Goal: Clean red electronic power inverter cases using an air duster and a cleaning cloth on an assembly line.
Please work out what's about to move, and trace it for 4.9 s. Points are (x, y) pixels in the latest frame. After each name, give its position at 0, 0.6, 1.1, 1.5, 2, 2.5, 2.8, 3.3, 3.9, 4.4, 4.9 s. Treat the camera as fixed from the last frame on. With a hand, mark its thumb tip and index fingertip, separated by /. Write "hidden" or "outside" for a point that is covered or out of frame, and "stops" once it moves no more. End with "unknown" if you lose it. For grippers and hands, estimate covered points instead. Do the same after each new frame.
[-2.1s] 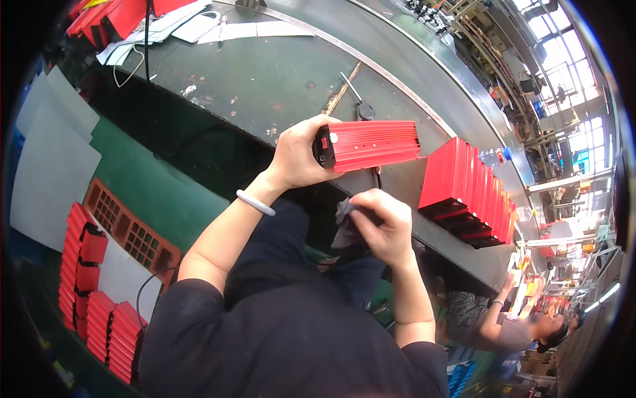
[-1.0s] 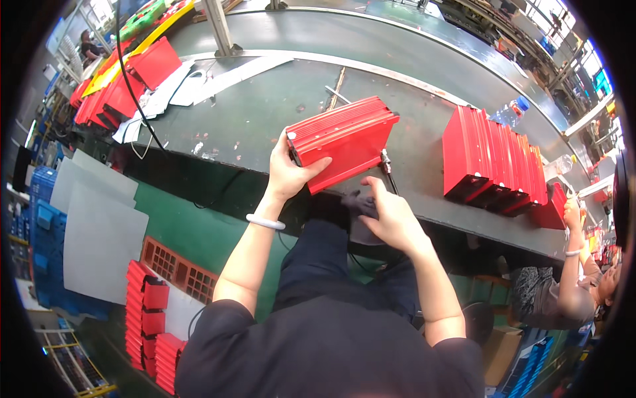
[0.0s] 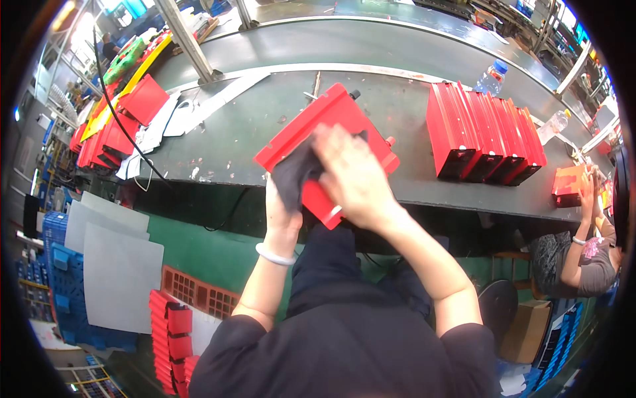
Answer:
red power inverter: (326, 154) (332, 156) (340, 162) (312, 149) (320, 145) (280, 135) (297, 144) (312, 149) (312, 144) (357, 140) (415, 228)
dark gray cleaning cloth: (298, 171) (322, 153) (327, 147) (409, 171) (378, 184) (381, 166) (376, 136) (392, 157) (395, 151) (448, 197) (500, 230)
left hand: (283, 161)/(290, 146) (289, 165)/(292, 151) (284, 172)/(294, 156) (258, 156)/(279, 142) (271, 159)/(274, 145) (228, 159)/(249, 142) (246, 170)/(266, 148) (245, 173)/(264, 149) (252, 181)/(267, 152) (334, 184)/(387, 193) (380, 203)/(402, 209)
right hand: (327, 174)/(326, 138) (323, 175)/(315, 153) (323, 179)/(310, 146) (412, 177)/(408, 159) (383, 165)/(379, 153) (395, 162)/(381, 149) (380, 132)/(379, 122) (407, 135)/(380, 122) (380, 160)/(388, 139) (425, 190)/(448, 190) (480, 237)/(483, 216)

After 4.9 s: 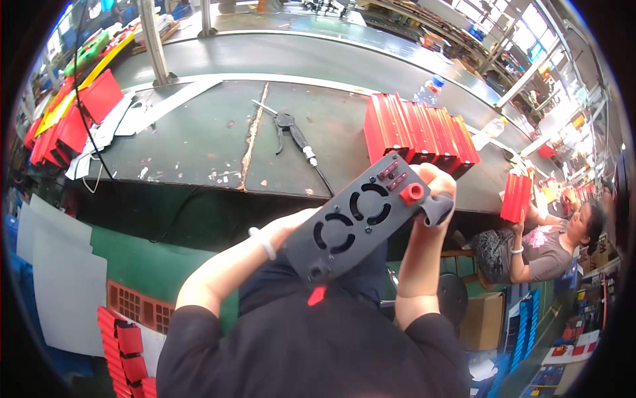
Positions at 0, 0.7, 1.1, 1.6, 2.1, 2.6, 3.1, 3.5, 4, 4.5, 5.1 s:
red power inverter: (356, 219) (356, 239) (333, 213) (336, 215) (340, 216) (334, 226) (334, 229) (338, 231) (336, 232) (326, 223) (330, 221)
dark gray cleaning cloth: (436, 208) (402, 184) (452, 190) (418, 189) (378, 215) (391, 225) (402, 229) (383, 213) (371, 225) (400, 219) (374, 202)
left hand: (322, 201)/(342, 208) (317, 216)/(332, 196) (311, 233)/(300, 187) (318, 238)/(303, 192) (323, 238)/(310, 196) (317, 242)/(306, 204) (315, 241)/(307, 201) (319, 242)/(311, 204) (317, 244)/(310, 207) (304, 230)/(298, 194) (315, 231)/(304, 195)
right hand: (418, 215)/(418, 200) (433, 186)/(419, 170) (474, 180)/(467, 171) (412, 192)/(410, 192) (385, 209)/(380, 195) (393, 216)/(391, 209) (400, 215)/(399, 205) (386, 228)/(385, 216) (380, 227)/(372, 218) (401, 211)/(400, 203) (381, 219)/(375, 209)

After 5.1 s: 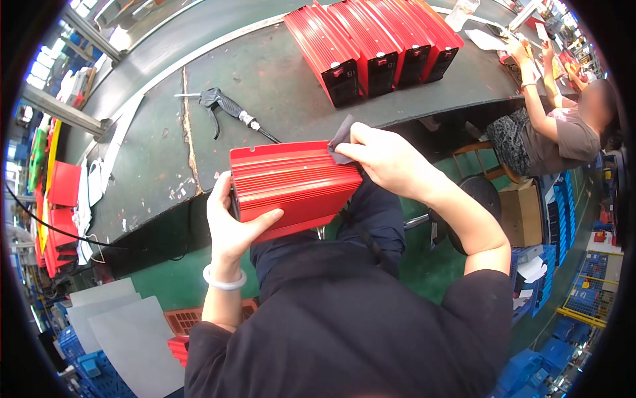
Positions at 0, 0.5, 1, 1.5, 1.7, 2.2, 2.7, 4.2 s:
red power inverter: (293, 189) (285, 186) (283, 186) (291, 193) (298, 186) (298, 184) (262, 185) (287, 182)
dark gray cleaning cloth: (342, 140) (382, 138) (358, 140) (344, 153) (348, 151) (366, 141) (385, 129) (341, 151)
left hand: (279, 210)/(253, 174) (273, 214)/(244, 179) (264, 218)/(237, 176) (276, 218)/(252, 178) (281, 213)/(255, 173) (279, 212)/(256, 165) (248, 222)/(212, 171) (280, 214)/(248, 176)
right hand: (359, 158)/(346, 149) (391, 156)/(382, 148) (363, 130)/(352, 122) (348, 159)/(342, 149) (346, 160)/(347, 153) (357, 167)/(351, 158) (394, 124)/(389, 117) (347, 165)/(340, 149)

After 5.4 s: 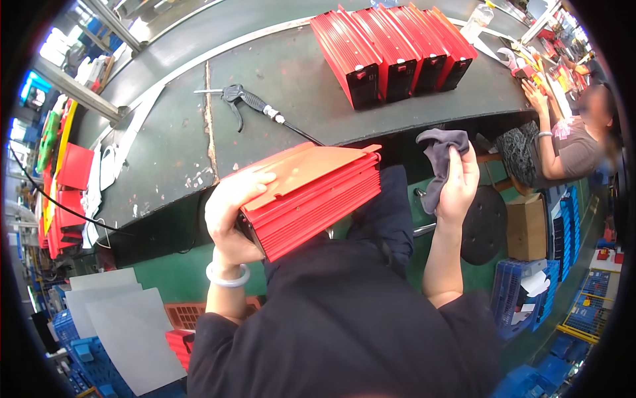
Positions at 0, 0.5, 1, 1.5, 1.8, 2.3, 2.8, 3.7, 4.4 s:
red power inverter: (303, 195) (237, 131) (267, 48) (282, 45) (283, 48) (274, 73) (286, 67) (321, 101) (475, 142)
dark gray cleaning cloth: (439, 162) (412, 159) (407, 170) (409, 166) (410, 164) (415, 166) (357, 132) (398, 158) (456, 216)
left hand: (288, 217)/(264, 185) (239, 174)/(186, 152) (281, 60)/(239, 70) (296, 52)/(259, 60) (300, 57)/(262, 65) (233, 76)/(253, 70) (245, 94)/(273, 82) (266, 168)/(304, 153) (435, 127)/(445, 138)
right hand: (452, 146)/(446, 134) (419, 144)/(411, 143) (413, 163)/(409, 162) (412, 158)/(407, 159) (412, 157)/(407, 157) (416, 154)/(411, 154) (344, 113)/(341, 103) (403, 109)/(388, 108) (482, 198)/(468, 194)

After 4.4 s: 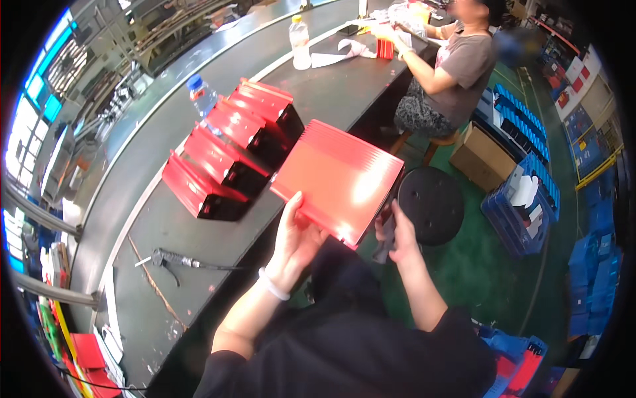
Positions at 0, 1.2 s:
red power inverter: (337, 182) (339, 79)
dark gray cleaning cloth: (385, 237) (378, 256)
left hand: (298, 195)/(319, 191) (379, 175)/(378, 170)
right hand: (399, 202)/(383, 211) (388, 225)/(374, 233)

